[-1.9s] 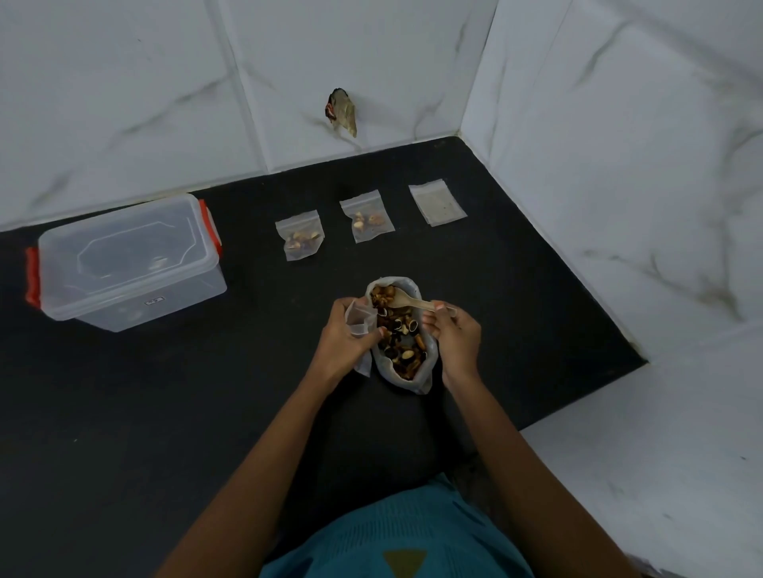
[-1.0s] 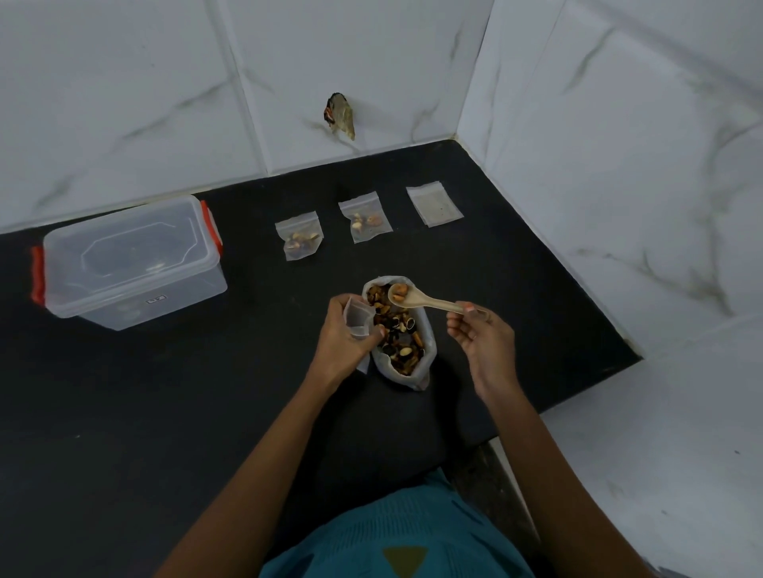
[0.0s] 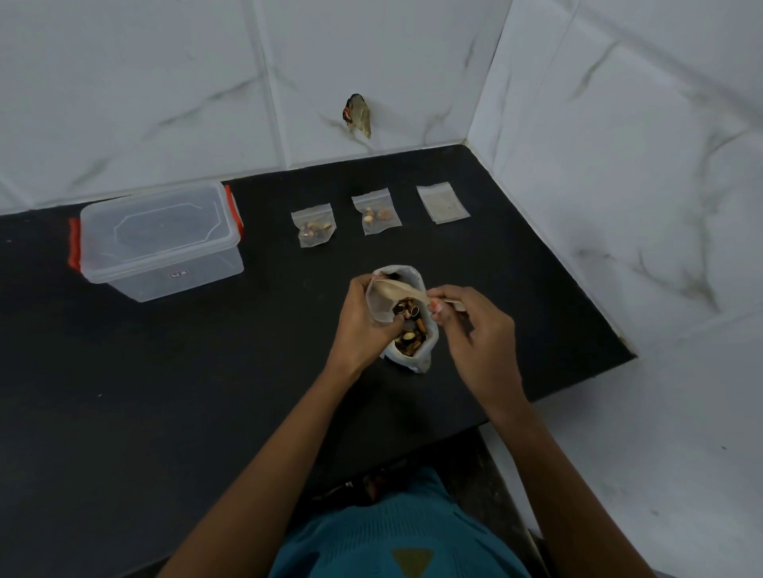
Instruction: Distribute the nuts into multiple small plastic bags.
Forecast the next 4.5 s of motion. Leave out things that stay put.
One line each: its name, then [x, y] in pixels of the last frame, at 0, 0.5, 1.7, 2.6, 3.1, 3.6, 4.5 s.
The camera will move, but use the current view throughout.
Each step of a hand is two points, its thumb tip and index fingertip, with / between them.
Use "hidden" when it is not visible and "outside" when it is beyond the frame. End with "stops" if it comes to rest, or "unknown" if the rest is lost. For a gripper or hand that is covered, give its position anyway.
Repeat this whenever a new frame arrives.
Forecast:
wooden spoon: [417, 294] [441, 295] [419, 298] [412, 302] [407, 304] [419, 303] [402, 287]
small clear zip bag: [381, 304] [363, 315] [364, 315] [365, 315] [367, 316] [362, 316] [371, 292]
left hand: [406, 316]/[385, 278] [384, 321]/[365, 287] [387, 316]/[370, 287] [384, 319]/[369, 288] [384, 321]/[371, 287] [384, 322]/[368, 289] [394, 305]/[374, 269]
right hand: [438, 301]/[430, 288] [469, 295]/[458, 292] [442, 294]/[433, 294] [436, 301]/[426, 301] [428, 303]/[418, 303] [445, 306]/[437, 307] [419, 294]/[412, 281]

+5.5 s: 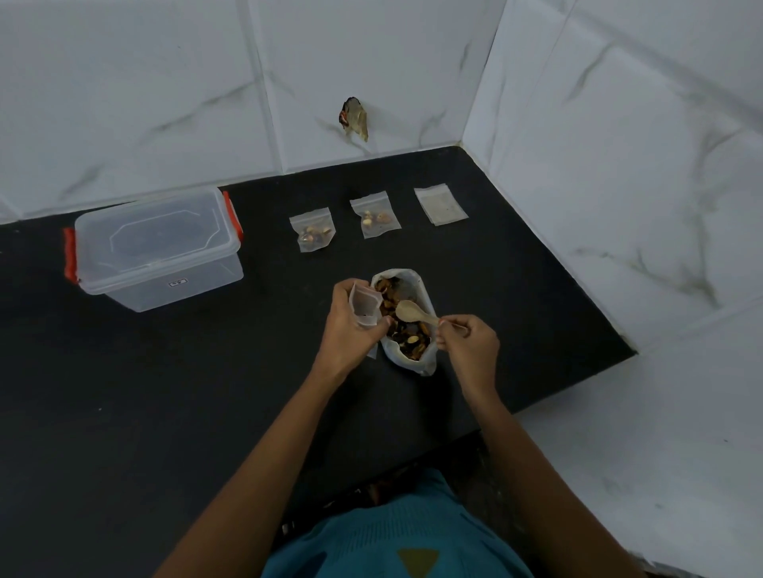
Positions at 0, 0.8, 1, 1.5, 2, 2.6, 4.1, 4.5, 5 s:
small clear zip bag: [366, 310] [381, 304] [386, 305] [396, 297] [406, 286] [405, 286] [405, 282] [406, 286] [394, 284]
left hand: [390, 318]/[366, 282] [416, 320]/[382, 282] [425, 331]/[386, 278] [383, 270]/[387, 265] [411, 271]/[413, 251] [412, 267]/[416, 255] [392, 255]/[404, 249] [398, 260]/[410, 256] [374, 251]/[387, 246]
right hand: [445, 322]/[442, 319] [382, 320]/[381, 300] [391, 316]/[391, 305] [417, 285]/[421, 274] [424, 269]/[443, 241] [425, 260]/[423, 257] [423, 262]/[415, 257] [409, 263]/[410, 258] [399, 256]/[401, 250]

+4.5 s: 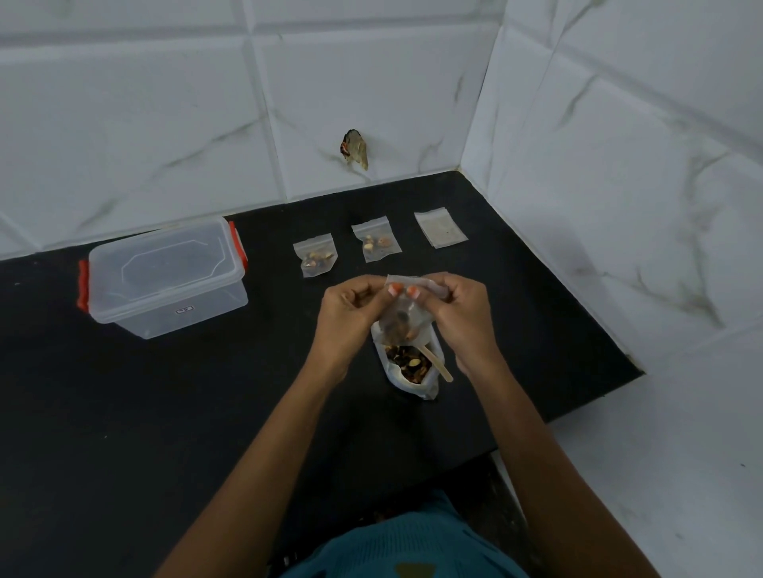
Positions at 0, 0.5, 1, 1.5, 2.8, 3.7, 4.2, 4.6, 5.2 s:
small clear zip bag: [405, 310] [392, 307] [378, 290] [348, 274] [344, 300] [335, 295] stops
left hand: [395, 286]/[406, 282] [371, 277]/[383, 272] [360, 268]/[365, 259] [335, 270]/[330, 244] [333, 272]/[336, 265] [428, 231]/[416, 227] [425, 233]/[419, 228] [422, 229]/[420, 229] [425, 204]/[423, 209]
right hand: [405, 288]/[406, 284] [395, 282]/[398, 276] [388, 271]/[388, 266] [364, 246]/[359, 247] [373, 271]/[369, 266] [452, 232]/[456, 224] [454, 231]/[460, 223] [462, 225]/[462, 220] [456, 217]/[457, 210]

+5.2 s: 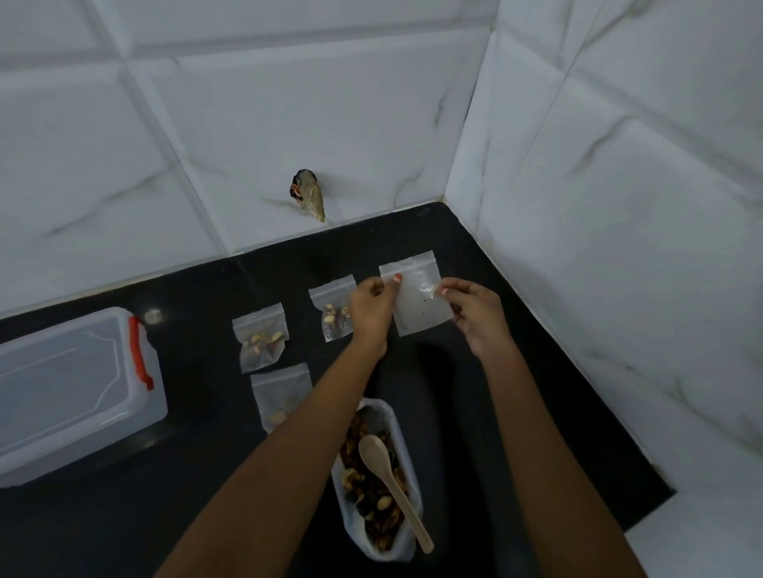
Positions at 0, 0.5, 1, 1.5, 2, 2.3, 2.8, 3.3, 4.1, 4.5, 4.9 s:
small clear zip bag: [417, 293] [367, 424] [290, 540] [268, 563] [267, 563] [266, 558] [276, 553] [291, 555] [282, 570] [302, 554] [304, 540]
left hand: [396, 275]/[395, 279] [350, 384]/[357, 382] [285, 487]/[271, 448] [261, 524]/[271, 528] [267, 535]/[269, 538] [259, 536]/[249, 547] [276, 524]/[265, 499] [272, 520]/[289, 496] outside/[270, 460] [346, 561]/[326, 482] [352, 543]/[322, 480]
right hand: [436, 292]/[438, 281] [402, 377]/[408, 367] [315, 491]/[313, 479] [256, 532]/[277, 538] [275, 530]/[278, 519] [308, 507]/[306, 492] [278, 526]/[283, 510] [326, 505]/[317, 503] [322, 519]/[316, 521] [324, 517]/[320, 513] [289, 556]/[301, 518]

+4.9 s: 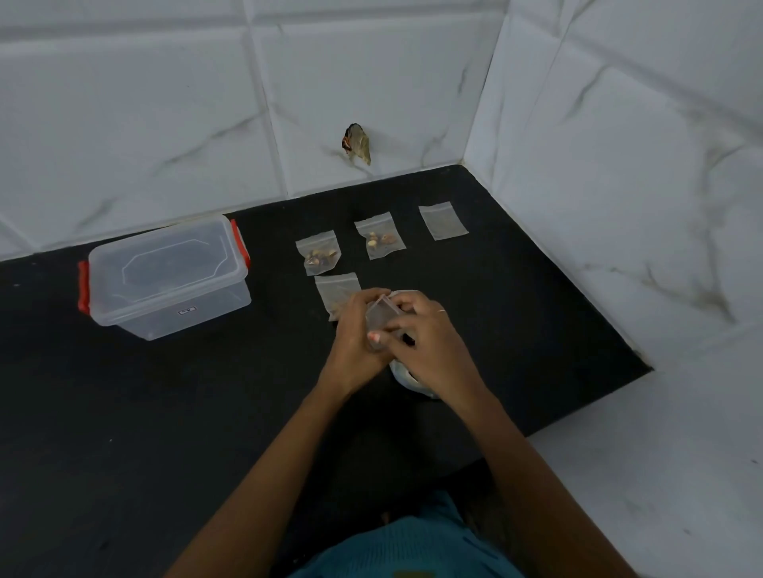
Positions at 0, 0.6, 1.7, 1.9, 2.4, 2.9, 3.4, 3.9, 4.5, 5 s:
wooden spoon: hidden hidden [430, 323] [442, 328] [434, 337] [429, 339] [430, 344] [419, 345] [423, 342] [435, 340]
small clear zip bag: [383, 321] [372, 321] [377, 366] [373, 367] [376, 372] stops
left hand: [410, 339]/[390, 294] [394, 330]/[381, 300] [397, 360]/[385, 343] [393, 360]/[384, 345] [397, 362]/[390, 346] [397, 363]/[391, 346] [402, 364]/[397, 347] stops
right hand: [371, 333]/[375, 323] [381, 337]/[378, 327] [446, 328]/[441, 321] [462, 324]/[453, 324] [447, 334]/[439, 330] [440, 341]/[434, 331] [451, 339]/[440, 339] [429, 347]/[424, 339] [447, 341]/[436, 342] [462, 342]/[455, 342]

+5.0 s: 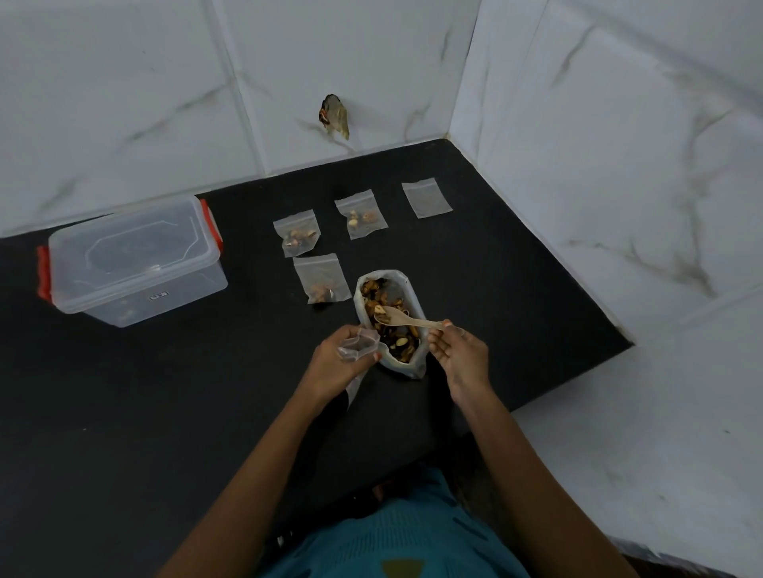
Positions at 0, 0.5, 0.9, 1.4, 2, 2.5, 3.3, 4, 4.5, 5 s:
wooden spoon: [411, 321] [418, 303] [402, 309] [388, 311] [408, 293] [411, 299] [407, 293] [402, 303] [417, 304] [427, 300]
small clear zip bag: [358, 355] [355, 332] [360, 324] [358, 318] [349, 324] [346, 330] [349, 324] stops
left hand: [379, 351]/[377, 334] [383, 339]/[360, 306] [389, 330]/[365, 301] [386, 327]/[359, 288] [379, 326]/[355, 292] [372, 329]/[353, 298] [374, 322]/[361, 298] [377, 330]/[368, 303] [375, 332]/[368, 305] [379, 333]/[362, 297]
right hand: [442, 322]/[435, 322] [456, 300]/[445, 304] [427, 303]/[418, 301] [404, 318]/[396, 302] [444, 289]/[432, 287] [427, 299]/[417, 298] [426, 287]/[417, 287] [423, 298]/[412, 300] [442, 302]/[432, 304] [457, 297]/[447, 298]

